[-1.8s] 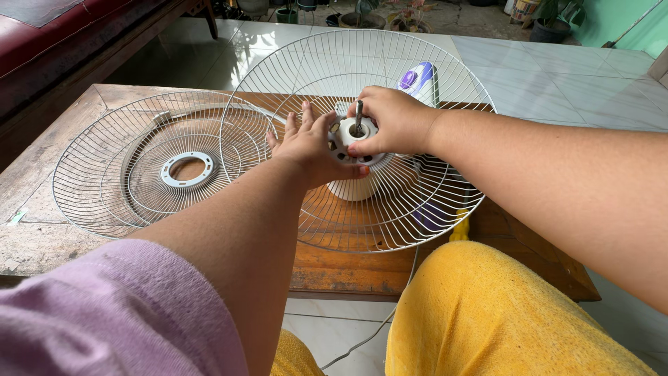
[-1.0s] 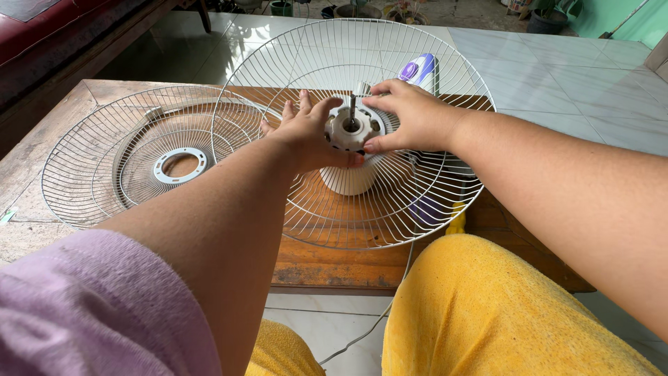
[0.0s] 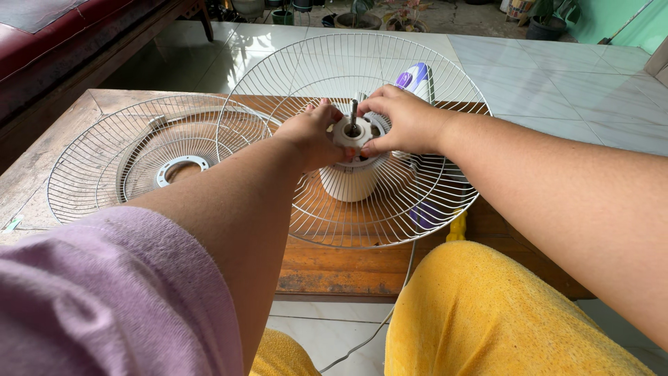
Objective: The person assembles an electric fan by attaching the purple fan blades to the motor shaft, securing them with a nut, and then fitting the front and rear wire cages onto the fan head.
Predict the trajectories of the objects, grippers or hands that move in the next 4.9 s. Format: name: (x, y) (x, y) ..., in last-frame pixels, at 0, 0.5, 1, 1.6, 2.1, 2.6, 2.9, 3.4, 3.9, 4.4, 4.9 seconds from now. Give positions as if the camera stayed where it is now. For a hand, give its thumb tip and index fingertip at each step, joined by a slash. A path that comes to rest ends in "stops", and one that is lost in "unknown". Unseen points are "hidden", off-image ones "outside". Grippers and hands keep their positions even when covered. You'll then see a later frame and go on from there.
left hand: (351, 162)/(340, 118) (342, 158)/(338, 118) (336, 159)/(343, 119) (339, 153)/(330, 118) (337, 150)/(328, 125) (365, 170)/(314, 113) (363, 176)/(314, 120) (257, 136)/(225, 85) (256, 146)/(228, 150) (255, 144)/(242, 151) (250, 144)/(250, 153)
right hand: (367, 157)/(358, 115) (365, 155)/(358, 120) (363, 157)/(361, 124) (361, 154)/(363, 121) (359, 156)/(368, 126) (364, 147)/(350, 99) (356, 154)/(365, 121) (357, 155)/(355, 116) (358, 158)/(371, 127) stops

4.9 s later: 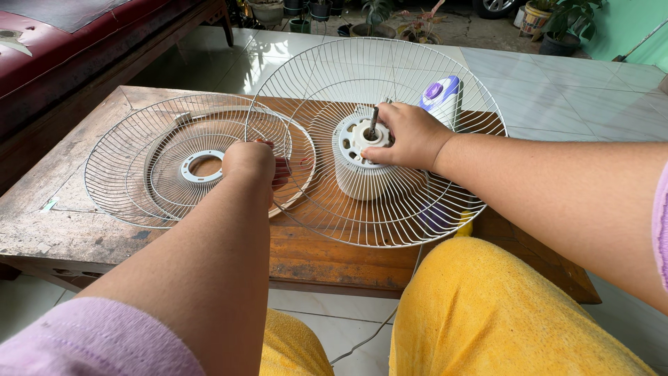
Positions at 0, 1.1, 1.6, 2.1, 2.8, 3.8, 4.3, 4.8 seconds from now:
white wire rear fan cage: (368, 141) (384, 161) (384, 161) (384, 161) (384, 161) (384, 161) (384, 161) (404, 133)
purple three-blade fan propeller: hidden hidden hidden hidden hidden hidden (145, 77) (307, 46)
left hand: (269, 142)/(269, 151) (278, 53)/(279, 63) (247, 48)/(316, 69) outside unknown
right hand: (366, 156)/(382, 128) (381, 66)/(369, 40) (255, 7)/outside (145, 155)/(143, 98) unknown

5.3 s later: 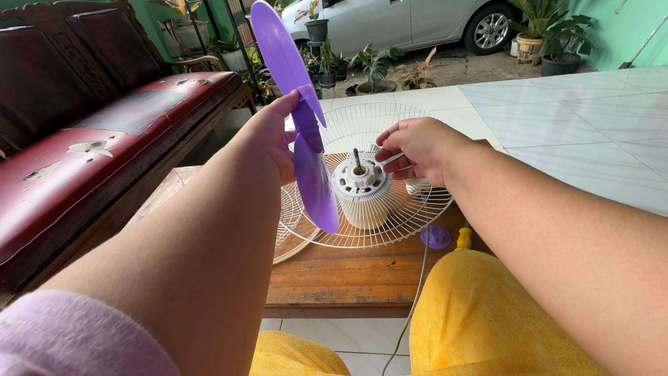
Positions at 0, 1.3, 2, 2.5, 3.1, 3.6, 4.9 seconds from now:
white wire rear fan cage: (360, 178) (362, 176) (355, 180) (352, 180) (349, 179) (345, 179) (314, 185)
white fan motor and base: (364, 203) (402, 186) (366, 183) (361, 188) (350, 198) (373, 203) (363, 196)
purple three-blade fan propeller: (306, 125) (336, 145) (345, 153) (349, 159) (344, 161) (324, 166) (299, 173)
left hand: (295, 90)/(311, 118) (338, 125)/(337, 141) (361, 161)/(335, 139) (370, 168)/(338, 138) (344, 160)/(330, 142) (316, 157)/(306, 154) (295, 174)/(300, 172)
right hand: (386, 144)/(380, 144) (431, 134)/(422, 134) (435, 138)/(425, 131) (441, 138)/(431, 135) (438, 137)/(446, 133) (385, 114)/(385, 116) (337, 106)/(346, 110)

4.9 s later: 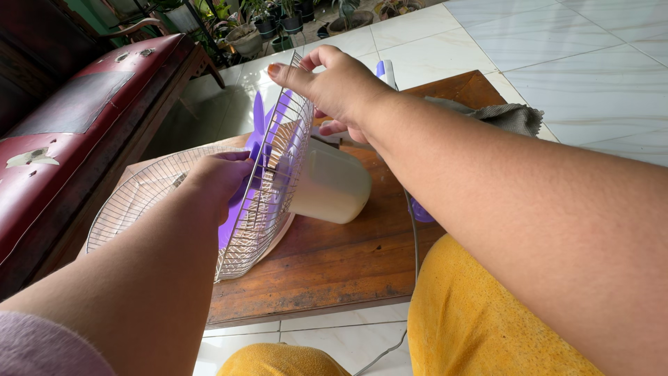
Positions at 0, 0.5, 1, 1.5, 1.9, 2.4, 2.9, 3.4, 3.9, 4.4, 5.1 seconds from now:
white wire rear fan cage: (269, 178) (306, 157) (312, 168) stops
white fan motor and base: (329, 184) (336, 201) (320, 203) stops
purple three-blade fan propeller: (254, 162) (292, 139) (304, 143) (304, 144) (307, 141) (310, 146) stops
purple blade cap nut: (421, 211) (421, 211) (421, 211) (426, 198) (362, 68) (269, 154) (276, 148) (270, 149) (272, 148) (263, 155) (274, 150)
left hand: (252, 161)/(259, 157) (295, 140)/(288, 122) (319, 157)/(303, 120) (284, 146)/(273, 111) (303, 150)/(280, 130) (311, 160)/(287, 136) (301, 150)/(289, 136) (294, 140)/(286, 127) (313, 148)/(286, 125) (320, 152)/(276, 125) (292, 165)/(283, 133)
right hand: (276, 72)/(294, 74) (399, 100)/(387, 95) (441, 134)/(433, 137) (428, 198)/(425, 182) (368, 59)/(370, 42) (308, 144)/(284, 128) (301, 128)/(318, 116) (304, 140)/(284, 122) (303, 135)/(284, 120) (292, 143)/(266, 107) (323, 107)/(293, 84)

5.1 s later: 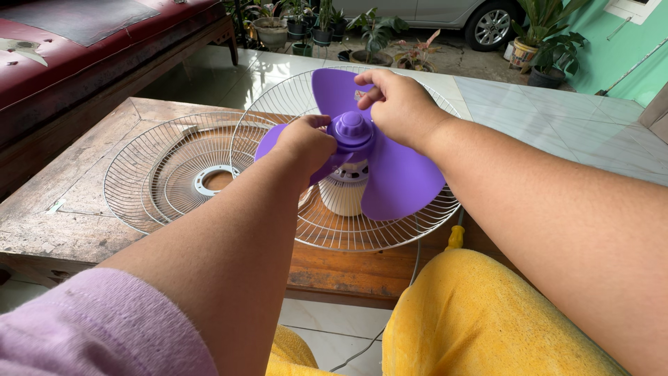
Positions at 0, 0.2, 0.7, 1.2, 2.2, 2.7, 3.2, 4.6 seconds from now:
left hand: (333, 150)/(330, 120) (333, 150)/(331, 119) (329, 151)/(331, 121) (329, 151)/(331, 121) (357, 160)/(327, 120) (357, 160)/(325, 120) (356, 161)/(328, 124) (361, 158)/(332, 128)
right hand: (381, 110)/(359, 81) (373, 119)/(342, 75) (353, 128)/(366, 90) (346, 137)/(344, 113) (345, 139)/(345, 122) (339, 141)/(356, 117) (348, 142)/(337, 126) (329, 125)/(367, 118)

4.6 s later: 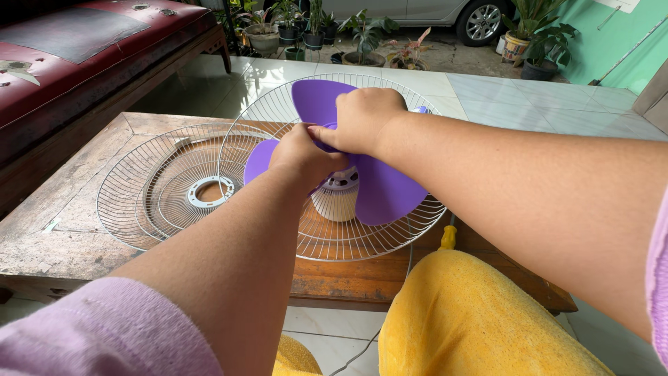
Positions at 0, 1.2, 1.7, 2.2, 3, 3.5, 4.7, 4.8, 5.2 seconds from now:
purple three-blade fan propeller: (332, 146) (335, 146) (331, 147) (329, 149) (326, 148) (346, 154) (335, 151) stops
purple blade cap nut: (332, 133) (334, 136) (330, 137) (327, 137) (325, 138) (346, 146) (333, 143) stops
left hand: (350, 166)/(320, 136) (343, 167)/(320, 126) (351, 166)/(293, 125) (347, 173)/(326, 151) (342, 163)/(305, 143) (241, 194)/(256, 199) (277, 176)/(248, 178) (276, 186)/(254, 179) (269, 165)/(259, 165)
right hand: (317, 134)/(356, 125) (332, 144)/(354, 135) (318, 127)/(348, 122) (316, 144)/(349, 132) (321, 150)/(339, 131) (373, 163)/(405, 191) (325, 145)/(337, 128) (327, 142)/(349, 129) (320, 134)/(341, 128)

